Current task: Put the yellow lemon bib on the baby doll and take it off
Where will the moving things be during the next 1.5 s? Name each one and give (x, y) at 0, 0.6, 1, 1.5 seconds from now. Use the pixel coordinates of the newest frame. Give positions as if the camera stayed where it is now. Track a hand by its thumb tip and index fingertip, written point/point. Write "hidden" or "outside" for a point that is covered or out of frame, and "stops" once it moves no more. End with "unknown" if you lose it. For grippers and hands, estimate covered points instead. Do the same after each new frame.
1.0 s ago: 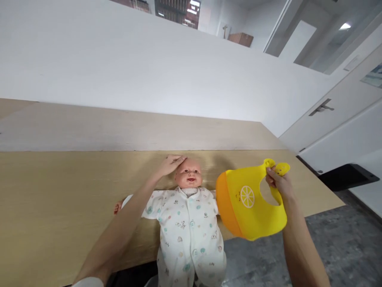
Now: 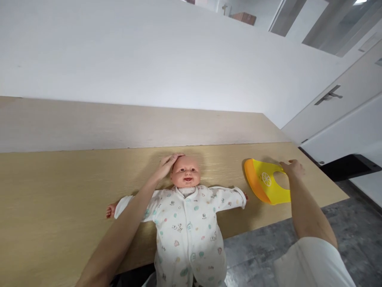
right hand: (281, 165)/(287, 164) (197, 158)/(192, 158) (194, 156)/(191, 159) (196, 158)/(198, 165)

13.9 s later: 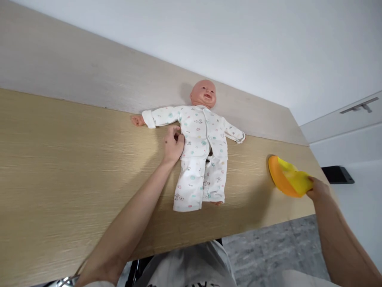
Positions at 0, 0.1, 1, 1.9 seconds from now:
yellow lemon bib with orange pocket: hidden (300, 167) (221, 103) (209, 120)

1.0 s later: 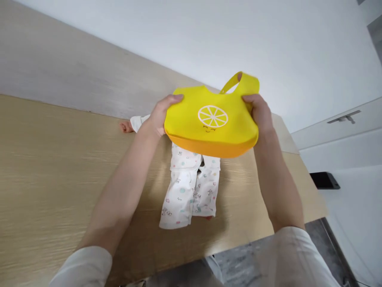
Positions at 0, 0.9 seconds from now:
yellow lemon bib with orange pocket: (212, 121) (200, 132)

